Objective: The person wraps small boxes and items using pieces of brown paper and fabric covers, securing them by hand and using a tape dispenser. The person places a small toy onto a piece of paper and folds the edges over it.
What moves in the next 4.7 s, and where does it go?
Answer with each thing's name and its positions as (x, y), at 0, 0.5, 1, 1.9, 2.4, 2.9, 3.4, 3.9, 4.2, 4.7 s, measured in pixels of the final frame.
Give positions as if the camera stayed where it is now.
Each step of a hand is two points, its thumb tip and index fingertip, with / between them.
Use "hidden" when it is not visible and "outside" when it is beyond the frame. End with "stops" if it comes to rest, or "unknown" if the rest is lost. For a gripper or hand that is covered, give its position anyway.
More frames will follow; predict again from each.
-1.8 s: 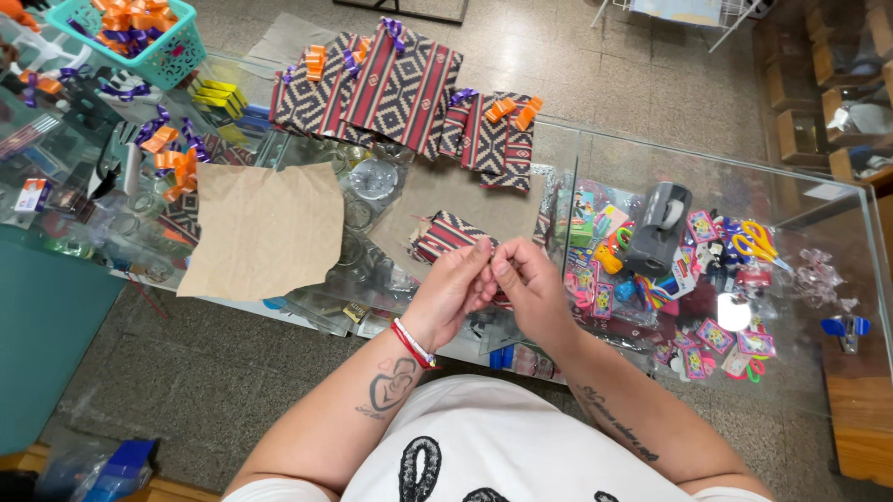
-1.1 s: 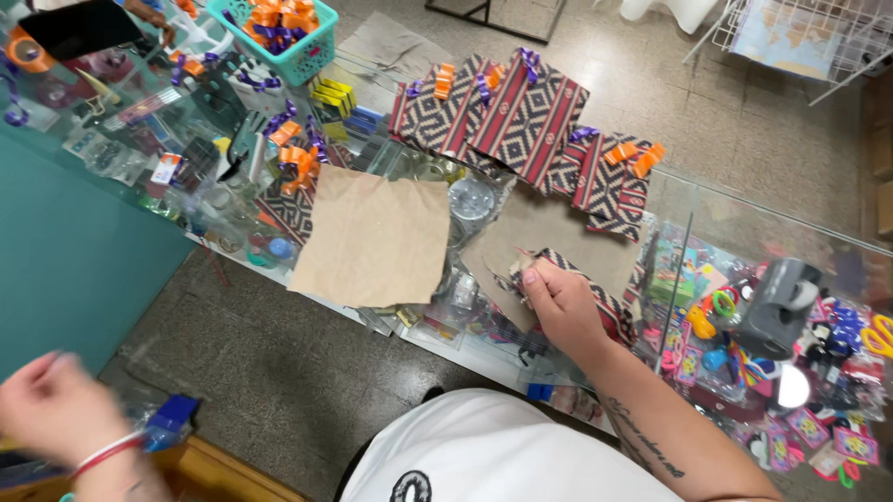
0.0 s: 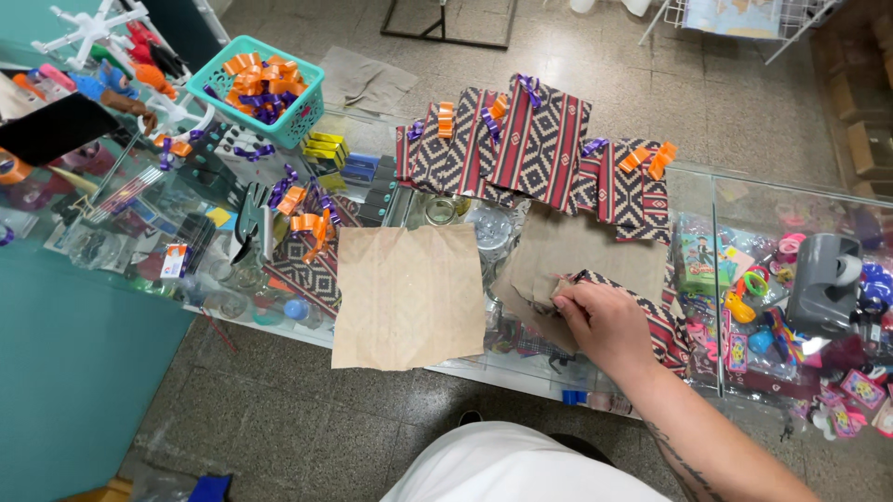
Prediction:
patterned wrapping paper with brown back: (628, 310) (629, 310) (624, 314) (654, 332) (623, 314) (609, 328) (607, 346) (611, 370) stops
right hand: (559, 301)/(562, 304) (565, 305)/(568, 307) (582, 317)/(573, 301) (551, 345)/(544, 306) (616, 336)/(629, 305) (604, 335)/(626, 298) (612, 339)/(597, 311) (592, 333)/(596, 312) (598, 330)/(594, 309) (601, 325)/(598, 310)

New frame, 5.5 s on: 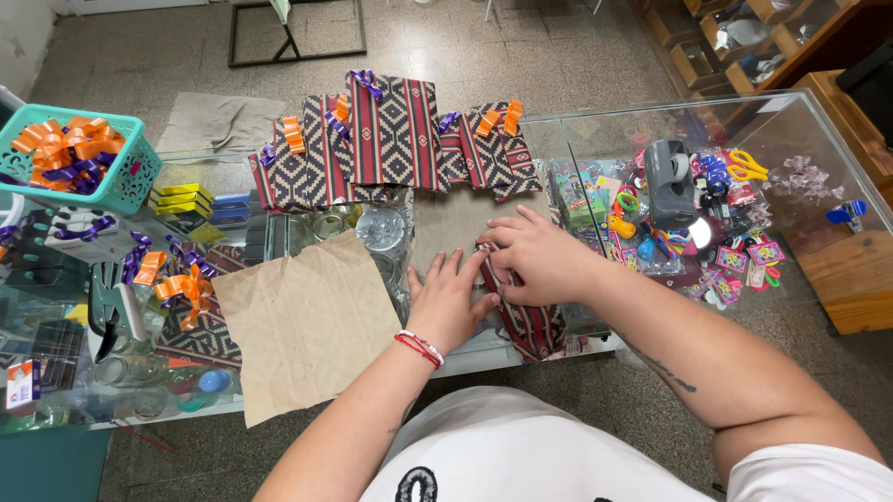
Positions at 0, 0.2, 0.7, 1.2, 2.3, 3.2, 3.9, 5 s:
patterned wrapping paper with brown back: (523, 310) (525, 308) (523, 303) (514, 275) (540, 271) (530, 272) (534, 277) (483, 271)
left hand: (495, 299)/(486, 255) (493, 299)/(485, 254) (486, 303)/(486, 253) (485, 307)/(485, 256) (523, 310)/(510, 257) (516, 310)/(498, 260) (516, 317)/(503, 265) (434, 246)/(443, 247)
right hand: (506, 294)/(512, 282) (517, 297)/(516, 283) (526, 289)/(512, 282) (531, 290)/(521, 269) (569, 305)/(560, 283) (544, 313)/(529, 283) (530, 324)/(507, 297) (553, 298)/(521, 265)

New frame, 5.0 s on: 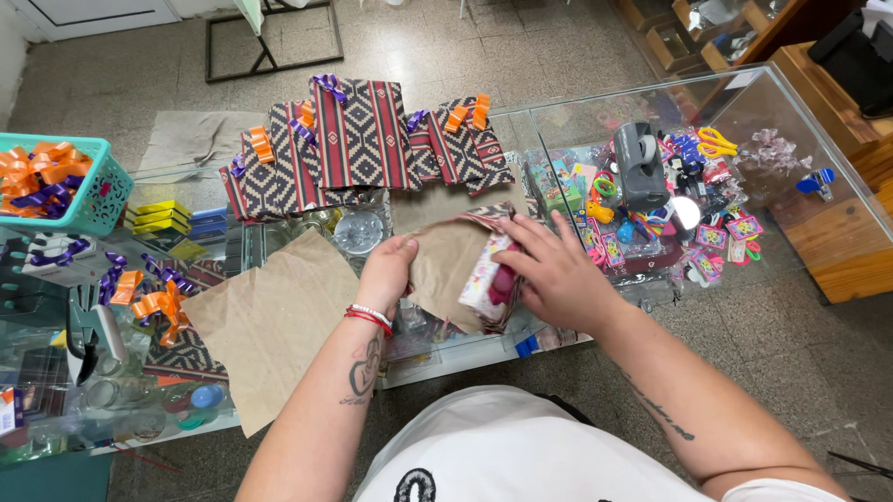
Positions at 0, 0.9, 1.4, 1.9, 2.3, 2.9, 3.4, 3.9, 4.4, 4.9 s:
patterned wrapping paper with brown back: (458, 265) (481, 245) (519, 257) (540, 245) (561, 232) (584, 251) (538, 262) (529, 255) (514, 263) (483, 252)
pink toy in white blister pack: (491, 278) (833, 290) (673, 239) hidden hidden hidden hidden hidden hidden (603, 197)
left hand: (411, 244)/(420, 244) (407, 258)/(397, 232) (462, 279)/(446, 249) (494, 275)/(460, 245) (494, 272)/(481, 255) (496, 286)/(481, 255) (434, 226)/(444, 247) (530, 270)/(512, 232) (487, 266)/(447, 240) (414, 268)/(372, 232)
right hand: (528, 286)/(494, 256) (827, 304)/(821, 299) (682, 236)/(672, 237) (673, 237)/(666, 228) (821, 260)/(822, 258) (646, 201)/(637, 199) (611, 192)/(608, 212) (542, 255)/(520, 220) (538, 274)/(540, 221) (527, 274)/(524, 223)

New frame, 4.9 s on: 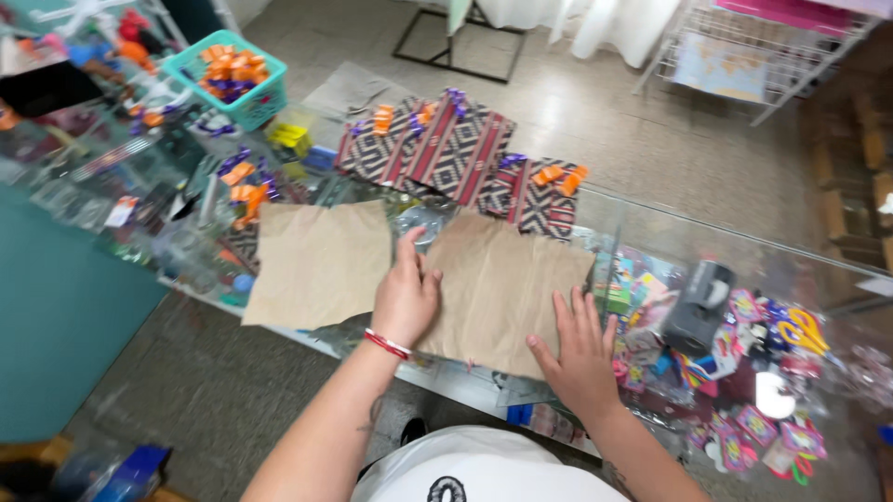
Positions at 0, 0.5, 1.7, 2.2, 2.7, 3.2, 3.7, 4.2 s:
patterned wrapping paper with brown back: (500, 296) (330, 261) (405, 399) hidden hidden hidden hidden hidden
stack of brown-backed wrapping sheets: (494, 255) (494, 255) (498, 285) (498, 301) (509, 273) (501, 274) stops
left hand: (434, 275)/(419, 228) (267, 263)/(234, 235) (352, 391)/(355, 377) (437, 293)/(437, 290) (452, 266)/(438, 248) (423, 365)/(438, 366) (381, 219)/(456, 202) (387, 207)/(455, 191)
right hand: (529, 338)/(553, 293) (386, 308)/(382, 282) (557, 321)/(538, 322) (558, 332)/(541, 336) (543, 329)/(531, 339) (568, 316)/(547, 317) (659, 298)/(591, 243) (659, 297)/(592, 242)

